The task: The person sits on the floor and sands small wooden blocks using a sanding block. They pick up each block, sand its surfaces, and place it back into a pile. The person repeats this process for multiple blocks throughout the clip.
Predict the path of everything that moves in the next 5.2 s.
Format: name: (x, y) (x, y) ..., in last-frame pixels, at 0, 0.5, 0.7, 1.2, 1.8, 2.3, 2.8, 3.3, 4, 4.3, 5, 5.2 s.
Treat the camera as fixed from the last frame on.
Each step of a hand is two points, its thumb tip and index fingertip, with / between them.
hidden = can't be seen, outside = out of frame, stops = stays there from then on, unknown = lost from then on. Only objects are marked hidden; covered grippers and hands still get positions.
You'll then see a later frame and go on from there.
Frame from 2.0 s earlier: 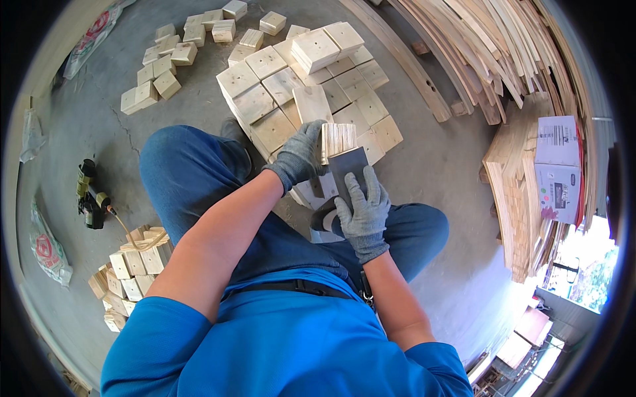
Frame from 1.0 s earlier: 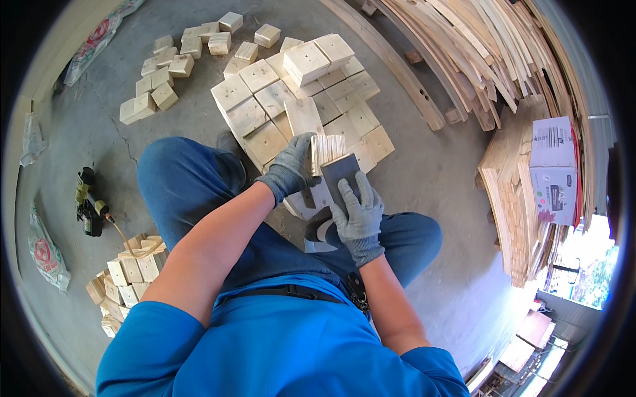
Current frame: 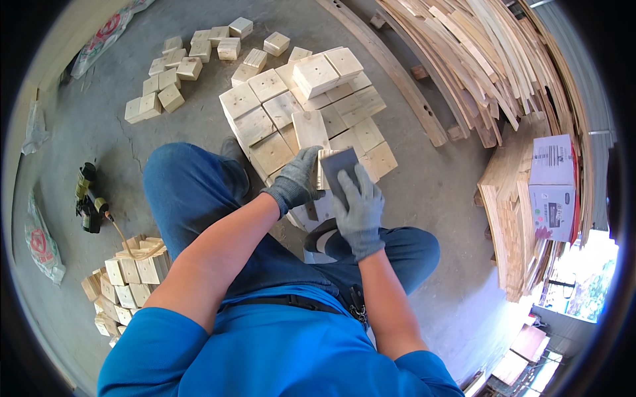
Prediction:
dark sanding block: (342, 175) (339, 172) (336, 179) (331, 174) (333, 176) (334, 177) (335, 178) (337, 179) (340, 181) (339, 163) (349, 197) (352, 161)
left hand: (322, 192)/(318, 150) (320, 190)/(317, 150) (320, 187)/(317, 149) (284, 154)/(278, 118) (444, 314)/(445, 280) (494, 263)/(486, 246) (499, 214)/(490, 209) (330, 139)/(326, 127) (324, 193)/(317, 143) (323, 193)/(318, 147) stops
right hand: (337, 200)/(343, 174) (329, 199)/(338, 172) (325, 205)/(335, 181) (322, 201)/(326, 178) (323, 198)/(331, 181) (329, 205)/(336, 184) (326, 209)/(333, 186) (328, 208)/(335, 182) (329, 207)/(338, 183) (333, 187)/(339, 160) (340, 223)/(348, 196) (343, 183)/(353, 157)

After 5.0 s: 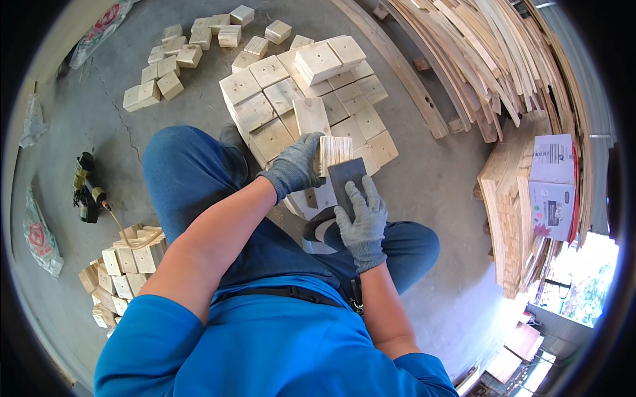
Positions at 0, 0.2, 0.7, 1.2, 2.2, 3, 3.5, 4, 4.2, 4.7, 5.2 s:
dark sanding block: (350, 185) (353, 148) (359, 181) (356, 131) (373, 189) (375, 185) (349, 187) (349, 136) (343, 179) (338, 131) (344, 199)
left hand: (322, 179)/(322, 137) (322, 180)/(321, 137) (323, 181)/(321, 138) (321, 180)/(322, 136) (313, 161)/(322, 123) (311, 190)/(307, 132) (333, 185)/(325, 143) stops
right hand: (340, 211)/(349, 184) (343, 171)/(354, 144) (346, 203)/(360, 178) (347, 150)/(360, 125) (372, 197)/(378, 186) (369, 195)/(381, 183) (337, 211)/(349, 188) (337, 158)/(349, 134) (335, 206)/(342, 180) (328, 153)/(338, 129) (336, 227)/(343, 202)

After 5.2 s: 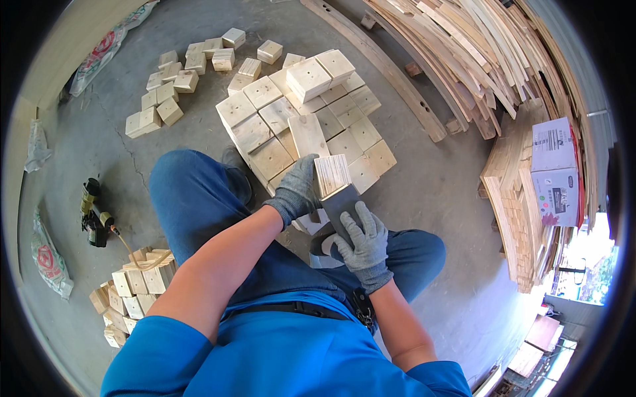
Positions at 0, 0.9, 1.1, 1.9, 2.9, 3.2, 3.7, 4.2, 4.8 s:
dark sanding block: (345, 211) (352, 218) (342, 186) (371, 198) (334, 178) (355, 199) (331, 185) stops
small layered wooden block: (331, 176) (337, 167) (338, 163) (359, 170) (387, 197) (461, 235) (475, 241) (492, 243) (518, 223)
left hand: (331, 199)/(319, 158) (328, 200)/(317, 158) (325, 201)/(316, 160) (326, 203)/(317, 160) (300, 188)/(299, 145) (314, 205)/(328, 166) (333, 222)/(332, 163) (325, 230)/(346, 179) (349, 230)/(382, 200)
right hand: (340, 239)/(344, 214) (343, 244)/(351, 220) (335, 212)/(341, 188) (357, 219)/(378, 197) (315, 214)/(328, 180) (341, 203)/(360, 182) (367, 200)/(358, 188) (355, 205)/(351, 190) (361, 212)/(365, 200)

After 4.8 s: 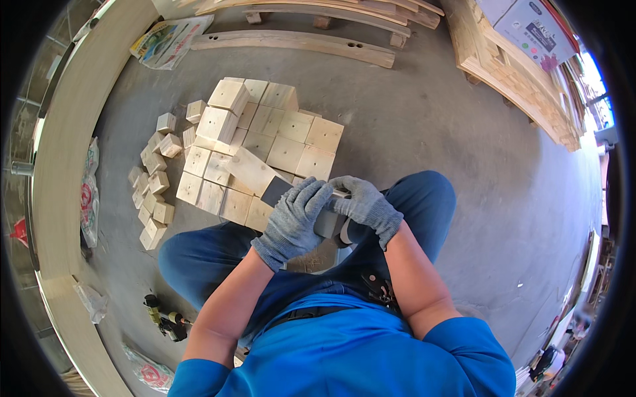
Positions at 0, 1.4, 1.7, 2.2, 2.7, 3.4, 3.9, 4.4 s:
small layered wooden block: (329, 213) (324, 96) (327, 98) (313, 110) stops
left hand: (326, 228)/(329, 186) (284, 136)/(269, 115) (285, 136)/(270, 114) (283, 135)/(263, 119) (261, 135)/(244, 120) (241, 204)/(224, 192) (241, 197)/(213, 182) (220, 148)/(191, 131)
right hand: (323, 206)/(329, 187) (332, 141)/(332, 139) (330, 141)/(332, 141) (360, 133)/(366, 130) (381, 143)/(387, 127) (305, 216)/(309, 173) (291, 225)/(287, 183) (289, 223)/(282, 188)

